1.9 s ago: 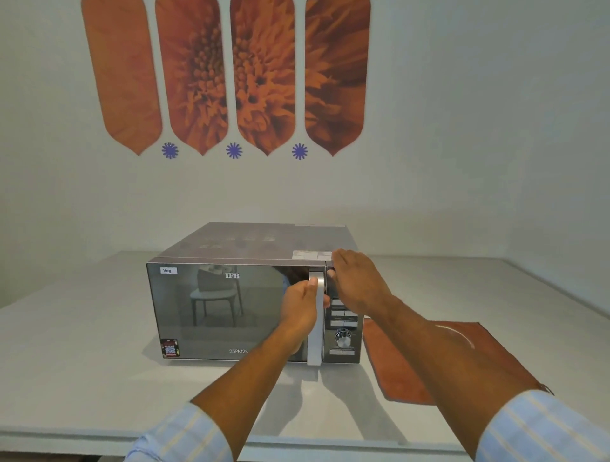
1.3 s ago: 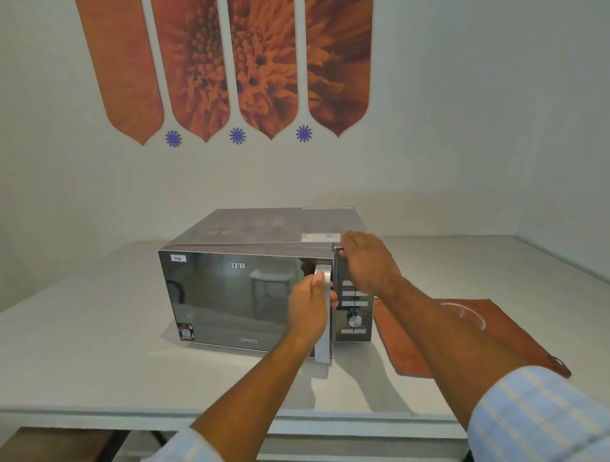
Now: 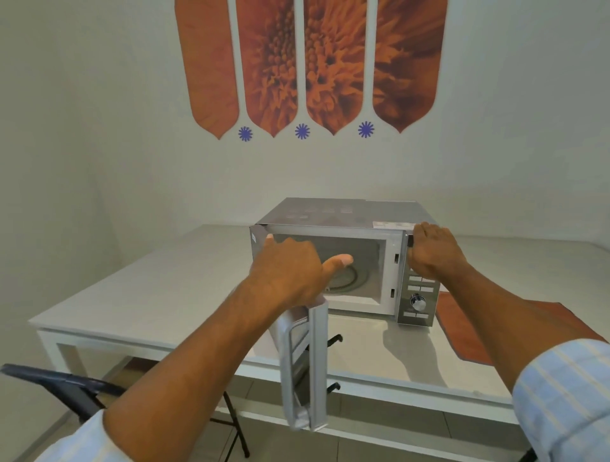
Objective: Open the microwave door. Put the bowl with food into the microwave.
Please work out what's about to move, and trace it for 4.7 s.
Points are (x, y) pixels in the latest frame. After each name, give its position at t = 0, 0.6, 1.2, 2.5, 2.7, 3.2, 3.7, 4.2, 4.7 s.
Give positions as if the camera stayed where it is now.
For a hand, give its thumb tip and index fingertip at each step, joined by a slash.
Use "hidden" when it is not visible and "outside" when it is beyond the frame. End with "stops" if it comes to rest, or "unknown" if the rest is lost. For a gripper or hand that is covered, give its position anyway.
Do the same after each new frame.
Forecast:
microwave door with silver handle: (282, 322) (236, 326) (209, 315) stops
glass bowl of yellow food: (530, 314) (530, 314) (530, 314) (526, 316) (529, 317) (527, 316) (500, 314) (436, 313) (360, 305)
left hand: (350, 253)/(302, 290) (282, 264)/(239, 291) (384, 259)/(356, 248) (496, 309)/(509, 315) (503, 314)/(519, 312) (504, 314)/(497, 307) (474, 309)/(470, 299) (410, 303)/(425, 303) (337, 295)/(354, 298)
right hand: (411, 248)/(418, 235) (413, 251)/(419, 238) (437, 258)/(447, 230) (552, 309)/(551, 311) (549, 313)/(535, 315) (548, 311)/(532, 311) (524, 311)/(508, 304) (456, 312)/(445, 302) (378, 303)/(372, 295)

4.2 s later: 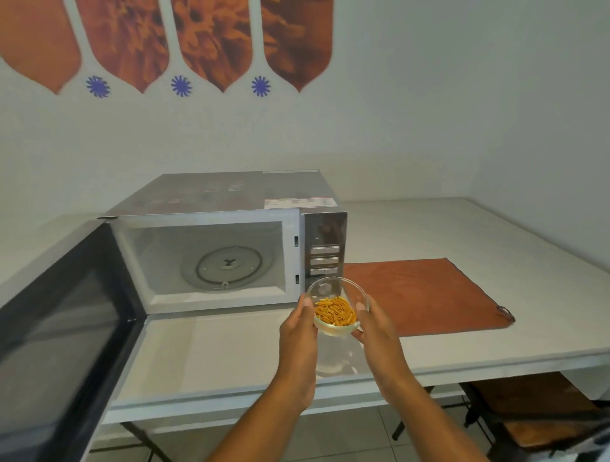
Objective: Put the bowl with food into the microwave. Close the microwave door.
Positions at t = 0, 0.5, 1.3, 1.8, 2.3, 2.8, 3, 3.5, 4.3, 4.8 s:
microwave door with silver handle: (67, 338) (67, 338) (67, 338) (67, 338) (67, 338) (67, 338) (67, 338) (67, 338) (90, 345) (107, 350)
glass bowl of yellow food: (336, 307) (241, 316) (218, 257) (219, 253) (221, 253) (215, 259) stops
left hand: (309, 298)/(326, 292) (218, 305)/(244, 302) (190, 239)/(205, 241) (192, 230)/(207, 237) (196, 231)/(214, 237) (181, 239)/(188, 250) (180, 246)/(187, 247) (161, 255)/(167, 245) outside outside
right hand: (357, 300)/(346, 289) (272, 305)/(265, 295) (238, 241)/(243, 239) (233, 235)/(242, 234) (236, 238)/(247, 236) (240, 233)/(254, 227) (234, 234)/(245, 223) (204, 247)/(213, 224) (290, 230)/(308, 209) (293, 242)/(308, 214)

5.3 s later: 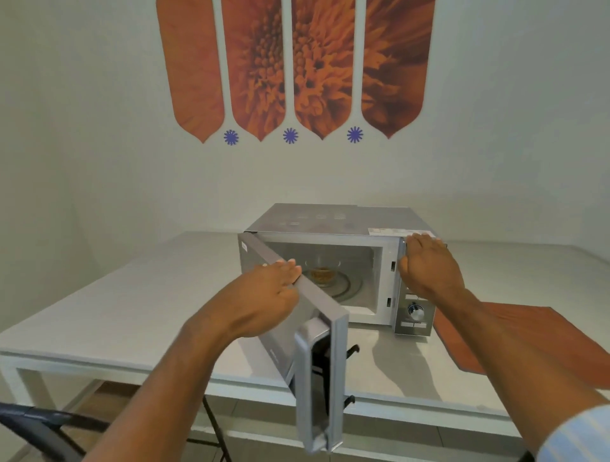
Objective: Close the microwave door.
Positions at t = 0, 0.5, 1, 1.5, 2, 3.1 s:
microwave door with silver handle: (284, 319) (311, 304) (314, 290) (314, 285) stops
left hand: (291, 283)/(300, 260) (333, 281)/(340, 247) (345, 272)/(345, 240) (343, 270)/(346, 237) (346, 270)/(348, 233) (354, 270)/(351, 235)
right hand: (408, 257)/(411, 249) (412, 242)/(416, 260) (400, 233)/(413, 257) (406, 244)/(414, 257) stops

